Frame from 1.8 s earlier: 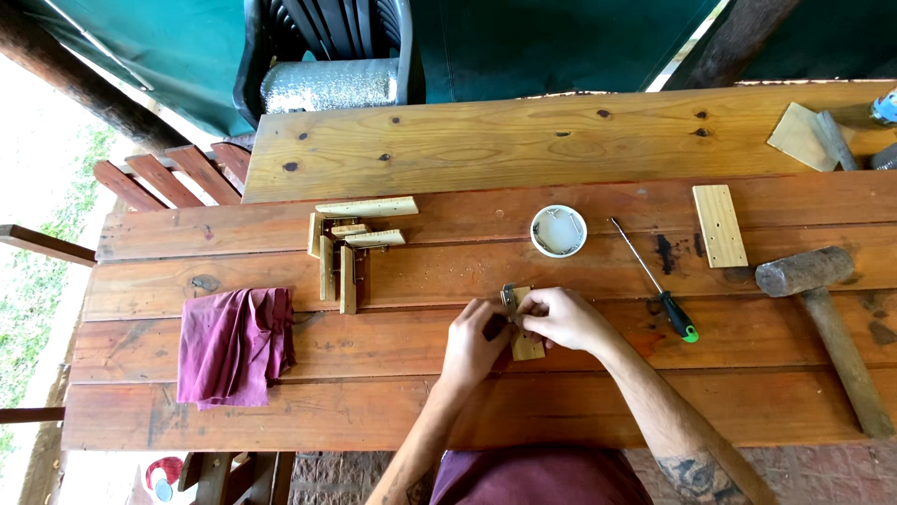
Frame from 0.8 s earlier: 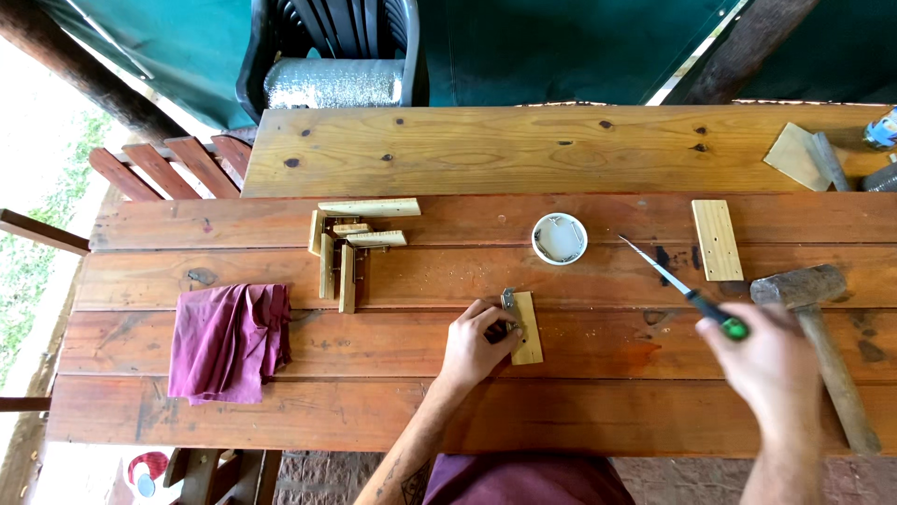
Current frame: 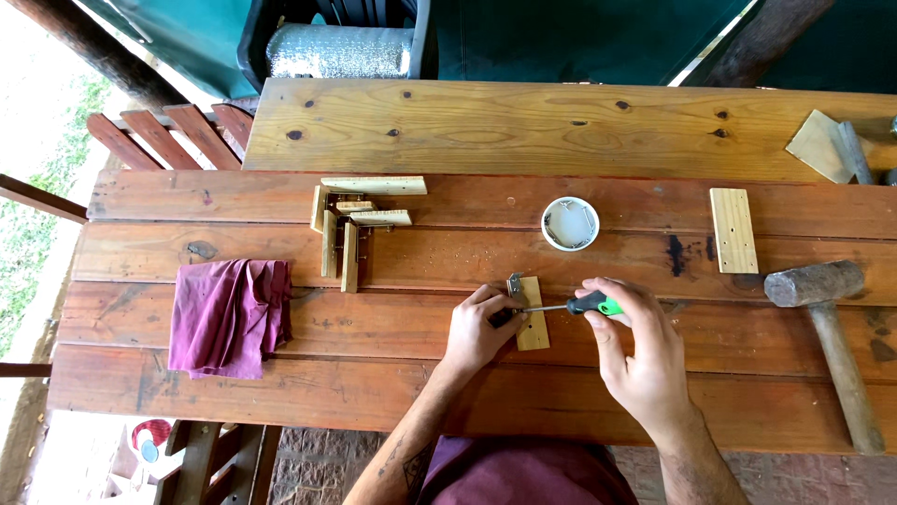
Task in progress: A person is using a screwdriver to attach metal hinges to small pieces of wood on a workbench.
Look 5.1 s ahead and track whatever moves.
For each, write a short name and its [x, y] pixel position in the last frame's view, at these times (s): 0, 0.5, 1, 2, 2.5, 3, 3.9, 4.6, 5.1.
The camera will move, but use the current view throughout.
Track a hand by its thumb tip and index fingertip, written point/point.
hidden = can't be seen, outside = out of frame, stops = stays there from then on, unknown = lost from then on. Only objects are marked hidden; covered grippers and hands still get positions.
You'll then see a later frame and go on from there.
screwdriver with black and green handle: [569, 306] [565, 307] [550, 307] [543, 311] [537, 325] [567, 313] [555, 308] [559, 309] [578, 315]
small wood piece with metal hinge: [530, 313] [529, 313] [529, 313] [531, 315] [528, 307] [543, 311] [542, 307] [537, 305] [565, 313]
left hand: [525, 313]/[521, 308] [525, 315]/[520, 308] [524, 314]/[521, 307] [523, 312]/[524, 306] [524, 313]/[526, 304] [536, 315]/[535, 299] [540, 315]/[542, 299] [504, 298]/[521, 246] [543, 327]/[550, 280]
right hand: [594, 316]/[594, 284] [585, 315]/[586, 286] [564, 316]/[561, 283] [557, 328]/[556, 320] [536, 341]/[532, 315] [643, 329]/[600, 319] [605, 323]/[613, 335] [617, 319]/[619, 337] [629, 322]/[641, 333]

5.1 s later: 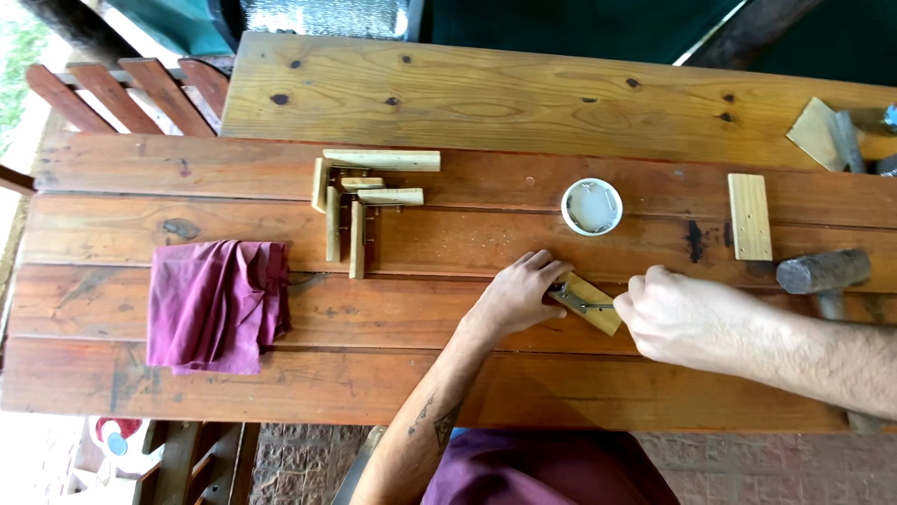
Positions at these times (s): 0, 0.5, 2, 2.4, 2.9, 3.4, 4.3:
screwdriver with black and green handle: [608, 307] [635, 314] [654, 307] [658, 305] [686, 285] [728, 316] [710, 275]
small wood piece with metal hinge: [586, 303] [605, 299] [606, 296] [608, 297] [610, 304] [616, 311] [632, 314]
left hand: [561, 317]/[569, 269] [590, 323]/[572, 283] [598, 313]/[576, 277] [596, 311]/[576, 281] [596, 322]/[577, 288] [555, 288]/[553, 289] [657, 380]/[686, 344]
right hand: [661, 315]/[671, 326] [683, 338]/[707, 341] [689, 324]/[668, 311] [679, 310]/[670, 306] [708, 312]/[691, 282] [728, 343]/[732, 332] [755, 257]/[757, 239]

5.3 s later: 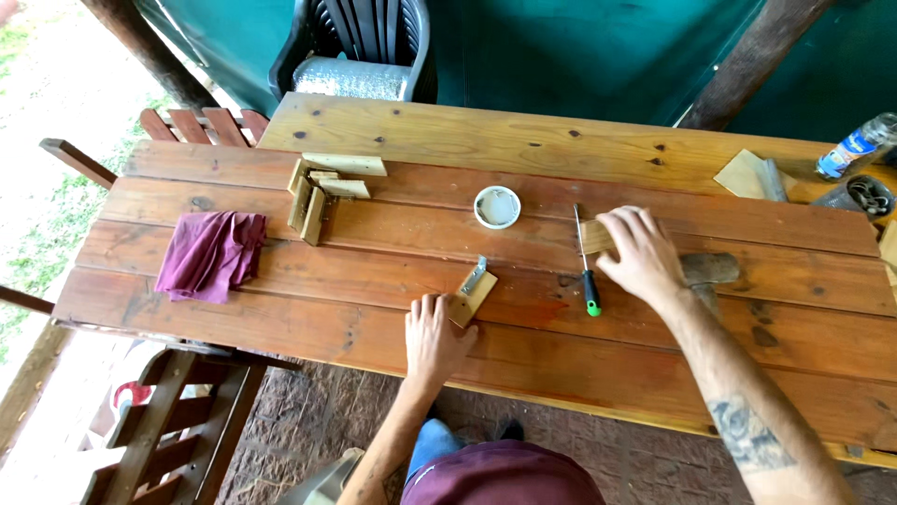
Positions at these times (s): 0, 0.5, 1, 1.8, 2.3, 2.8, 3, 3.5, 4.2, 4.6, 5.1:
small wood piece with metal hinge: [471, 296] [414, 273] [398, 253] [433, 254] [432, 256] [433, 250] [438, 252] [447, 238] [453, 231] [450, 233] [471, 233]
small wood piece with drilled holes: [603, 234] [499, 268] [470, 279] [468, 278] [478, 266] [472, 266] [473, 267] [470, 288] stops
left hand: [471, 334]/[451, 300] [400, 295]/[397, 254] [399, 274]/[410, 231] [438, 271]/[446, 239] [441, 267]/[453, 233] [450, 262]/[446, 247] [448, 260]/[444, 249] [452, 254]/[451, 236] [458, 249]/[445, 244] [457, 244]/[448, 236] [470, 251]/[460, 242]
right hand: [606, 251]/[598, 217] [497, 282]/[487, 234] [469, 289]/[459, 256] [469, 288]/[468, 265] [477, 276]/[476, 268] [474, 278]/[469, 273] [474, 278]/[472, 275] [456, 325]/[458, 284] [447, 321]/[458, 286] [449, 322]/[456, 287] [454, 324]/[452, 293]

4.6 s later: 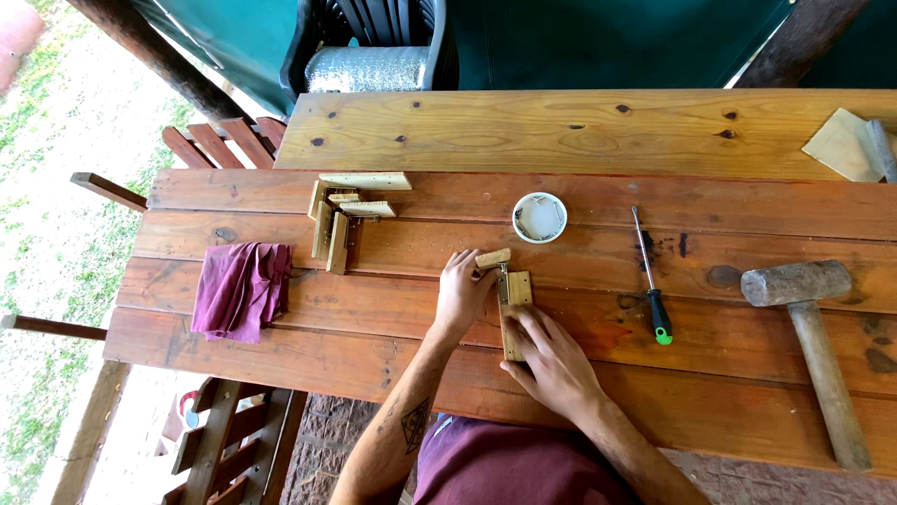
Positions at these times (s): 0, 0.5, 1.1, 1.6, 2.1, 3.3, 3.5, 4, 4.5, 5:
small wood piece with metal hinge: [492, 260] [517, 257] [511, 254] [448, 234] [490, 260] [473, 253] [462, 250] [500, 271] [522, 261] [521, 260]
small wood piece with drilled holes: [516, 314] [512, 316] [512, 319] [525, 300] [526, 311] [528, 308] [534, 298] [533, 319] stops
left hand: [501, 270]/[490, 261] [516, 276]/[505, 267] [516, 273]/[504, 263] [470, 244]/[459, 231] [496, 267]/[491, 256] [489, 261]/[488, 254] [483, 256]/[482, 248] [510, 274]/[509, 265] [527, 276]/[516, 265] [515, 279]/[497, 256]
right hand: [500, 364]/[504, 323] [505, 363]/[500, 329] [502, 360]/[510, 321] [548, 335]/[543, 302] [540, 343]/[546, 315] [507, 357]/[517, 345] [540, 334]/[536, 314] stops

